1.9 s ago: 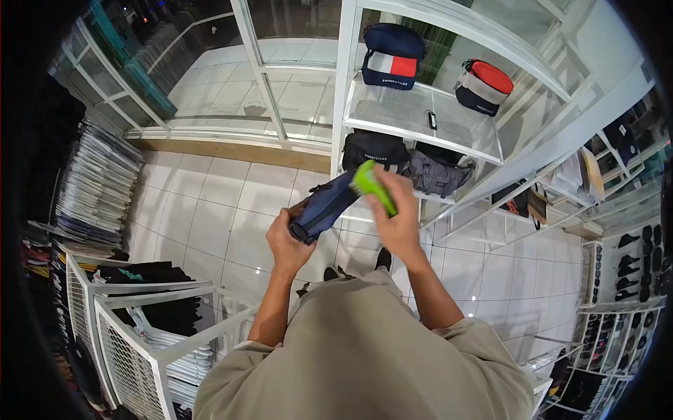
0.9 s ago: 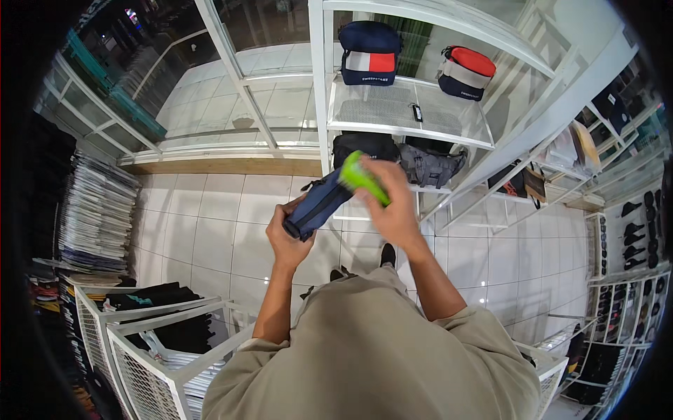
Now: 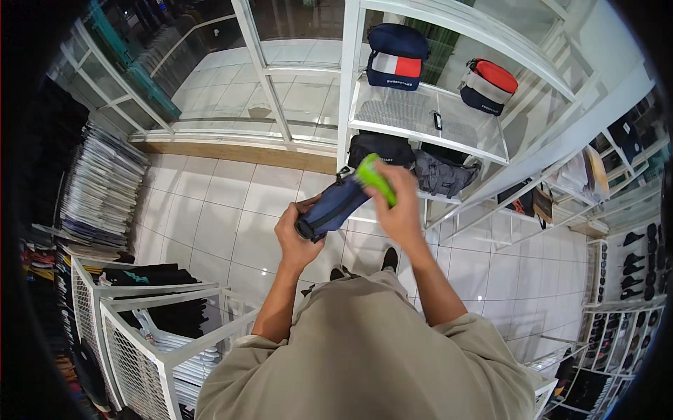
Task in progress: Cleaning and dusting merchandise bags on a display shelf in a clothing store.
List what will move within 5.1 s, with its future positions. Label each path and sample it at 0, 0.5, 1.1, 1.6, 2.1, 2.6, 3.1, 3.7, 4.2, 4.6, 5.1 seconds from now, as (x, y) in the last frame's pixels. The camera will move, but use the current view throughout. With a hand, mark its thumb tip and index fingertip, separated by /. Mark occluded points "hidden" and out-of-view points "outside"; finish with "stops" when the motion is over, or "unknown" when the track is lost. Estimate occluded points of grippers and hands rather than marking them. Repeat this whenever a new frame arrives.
navy blue zip pouch bag: (332, 207) (323, 206) (324, 206) (319, 205) (329, 210) (339, 209) (316, 207) (325, 207) (318, 198) (340, 211) (380, 243)
lime green cleaning brush: (375, 180) (408, 164) (377, 181) (360, 196) (375, 201) (378, 178) (372, 216) (368, 184) (391, 204) (400, 207) (409, 216)
left hand: (323, 223)/(309, 210) (321, 221)/(305, 198) (306, 203)/(313, 193) (302, 197)/(313, 192) (311, 197)/(323, 197) (320, 201)/(328, 199) (302, 199)/(313, 197) (307, 200)/(314, 192) (297, 197)/(306, 188) (319, 216)/(308, 223) (360, 263)/(357, 220)
right hand: (371, 189)/(378, 166) (405, 170)/(414, 145) (376, 199)/(376, 161) (357, 212)/(356, 177) (371, 217)/(372, 182) (371, 194)/(380, 159) (369, 236)/(361, 199) (361, 204)/(365, 167) (363, 210)/(383, 189) (373, 219)/(391, 187) (401, 238)/(396, 195)

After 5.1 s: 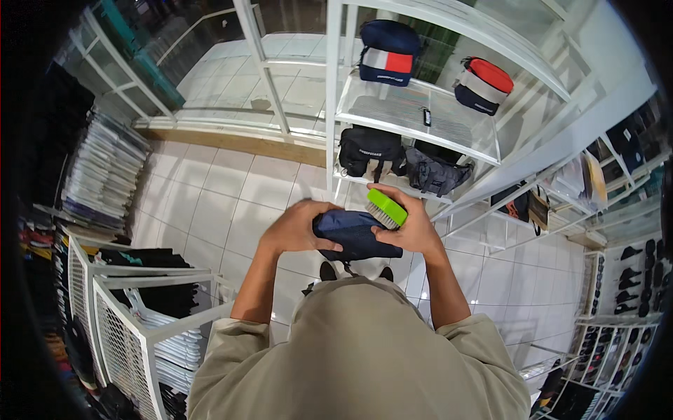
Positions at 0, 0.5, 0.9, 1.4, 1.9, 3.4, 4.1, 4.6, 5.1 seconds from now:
navy blue zip pouch bag: (356, 234) (401, 210) (419, 204) (395, 206) (362, 207) (349, 211) (350, 211) (350, 203) (357, 211)
lime green cleaning brush: (386, 209) (446, 200) (443, 204) (416, 207) (387, 203) (384, 212) (369, 219) (373, 217) (420, 211)
left hand: (336, 253)/(337, 211) (386, 231)/(376, 203) (408, 217)/(403, 199) (385, 220)/(383, 203) (340, 218)/(342, 203) (320, 218)/(326, 206) (329, 218)/(338, 206) (326, 212)/(335, 200) (329, 216)/(330, 204)
right hand: (376, 230)/(374, 187) (430, 208)/(448, 174) (432, 210)/(453, 182) (405, 216)/(426, 186) (380, 206)/(403, 186) (384, 216)/(401, 184) (374, 236)/(366, 205) (375, 233)/(378, 200) (407, 224)/(422, 192)

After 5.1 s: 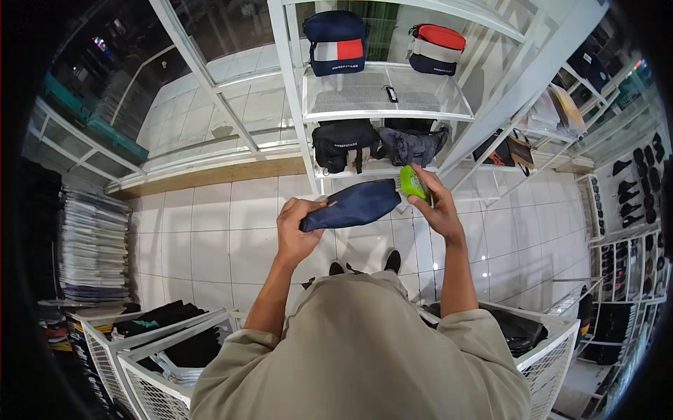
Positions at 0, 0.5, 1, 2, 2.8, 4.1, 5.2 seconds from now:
navy blue zip pouch bag: (352, 205) (343, 212) (339, 203) (338, 216) (287, 185) (305, 253) (310, 233)
lime green cleaning brush: (413, 185) (375, 197) (394, 190) (361, 193) (355, 151) (306, 209) (304, 171)
left hand: (326, 218)/(323, 206) (328, 220)/(325, 207) (314, 219)/(306, 210) (333, 226)/(321, 215) (284, 201)/(274, 195) (290, 270)/(291, 259) (290, 251)/(300, 238)
right hand: (404, 201)/(409, 165) (374, 221)/(372, 174) (389, 208)/(388, 168) (361, 214)/(354, 171) (353, 149)/(349, 136) (314, 214)/(279, 194) (314, 181)/(281, 157)

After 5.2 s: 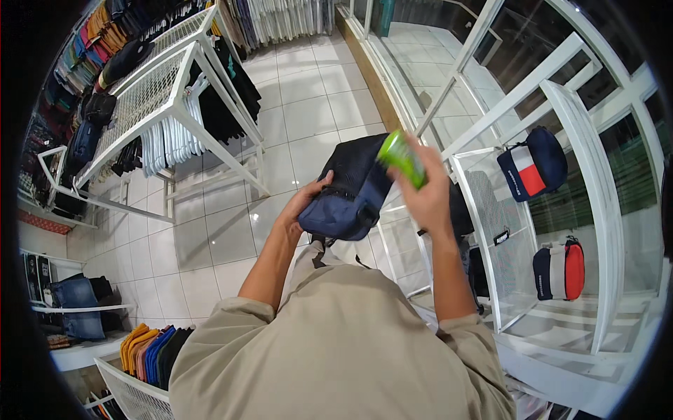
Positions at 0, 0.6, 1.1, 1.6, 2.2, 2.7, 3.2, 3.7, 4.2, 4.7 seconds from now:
navy blue zip pouch bag: (347, 189) (338, 171) (347, 185) (347, 176) (357, 174) (343, 151) (382, 200) (376, 199) (363, 196) (377, 193)
lime green cleaning brush: (401, 160) (376, 173) (400, 157) (387, 165) (412, 131) (414, 181) (435, 183) (420, 194) (392, 190) (434, 185)
left hand: (326, 172)/(340, 181) (316, 162)/(330, 165) (329, 166)/(336, 170) (330, 161)/(337, 164) (332, 155)/(338, 159) (324, 158)/(332, 156) (364, 208)/(344, 141) (365, 219)/(359, 190) (369, 211)/(361, 188) (365, 214)/(355, 190)
right hand: (394, 172)/(406, 135) (375, 187)/(384, 151) (390, 169)/(404, 140) (381, 182)/(392, 148) (402, 138)/(415, 117) (379, 177)/(406, 164) (408, 202)/(426, 164) (403, 210)/(412, 172) (389, 209)/(390, 169) (419, 198)/(427, 165)

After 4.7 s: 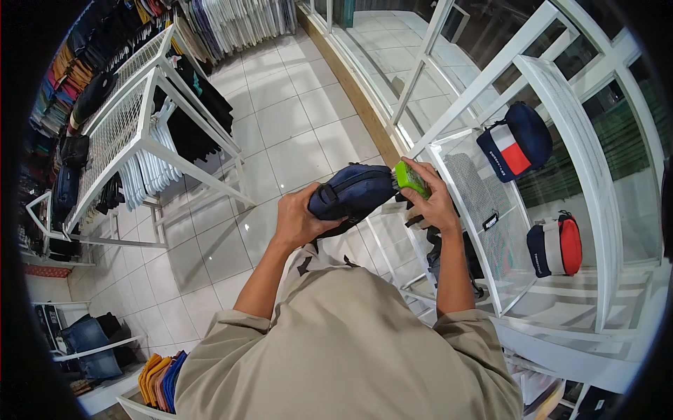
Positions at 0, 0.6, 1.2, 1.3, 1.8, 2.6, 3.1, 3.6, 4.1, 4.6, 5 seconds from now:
navy blue zip pouch bag: (352, 195) (367, 189) (336, 170) (334, 167) (330, 181) (344, 189) (334, 178) (332, 177) (345, 172) (327, 180) (322, 173)
lime green cleaning brush: (410, 180) (430, 173) (361, 153) (391, 175) (377, 186) (390, 201) (377, 184) (392, 191) (302, 171) (372, 190) (373, 174)
left hand: (343, 218)/(330, 195) (364, 202)/(354, 172) (335, 183)/(343, 157) (329, 180)/(337, 154) (324, 192)/(333, 167) (321, 197)/(331, 174) (303, 177)/(320, 160) (297, 174)/(311, 160) (298, 175)/(316, 159) (301, 181)/(310, 166) (308, 162)/(321, 159)
right hand: (396, 194)/(400, 159) (413, 170)/(439, 156) (345, 165)/(369, 134) (371, 176)/(397, 153) (358, 187)/(388, 170) (367, 200)/(404, 184) (360, 183)/(395, 168) (371, 186)/(405, 176) (296, 182)/(322, 148) (350, 192)/(384, 177) (359, 179)/(391, 165)

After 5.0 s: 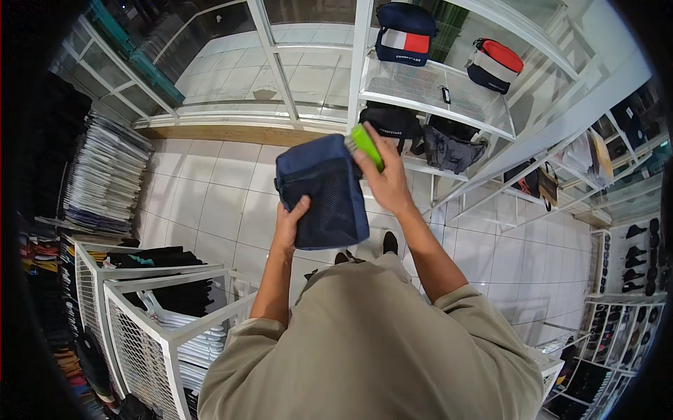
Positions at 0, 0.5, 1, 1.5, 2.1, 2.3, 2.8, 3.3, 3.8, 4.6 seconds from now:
navy blue zip pouch bag: (322, 192) (320, 186) (314, 171) (314, 177) (308, 171) (301, 176) (305, 175) (315, 181) (330, 179) (326, 180)
lime green cleaning brush: (364, 148) (350, 157) (339, 202) (348, 180) (323, 217) (367, 150) (352, 179) (327, 157) (321, 169) (329, 219)
left hand: (307, 196)/(307, 186) (304, 185)/(314, 182) (298, 170)/(312, 168) (304, 175)/(318, 173) (297, 178)/(310, 175) (297, 179)/(301, 176) (280, 176)/(288, 176) (295, 181)/(305, 182) (309, 184)/(317, 191) (296, 175)/(317, 178)
right hand: (359, 161)/(367, 129) (349, 171)/(352, 136) (339, 211)/(344, 176) (344, 201)/(343, 170) (334, 220)/(321, 190) (357, 164)/(368, 132) (342, 192)/(349, 157) (324, 164)/(336, 128) (323, 172)/(334, 135) (337, 218)/(318, 189)

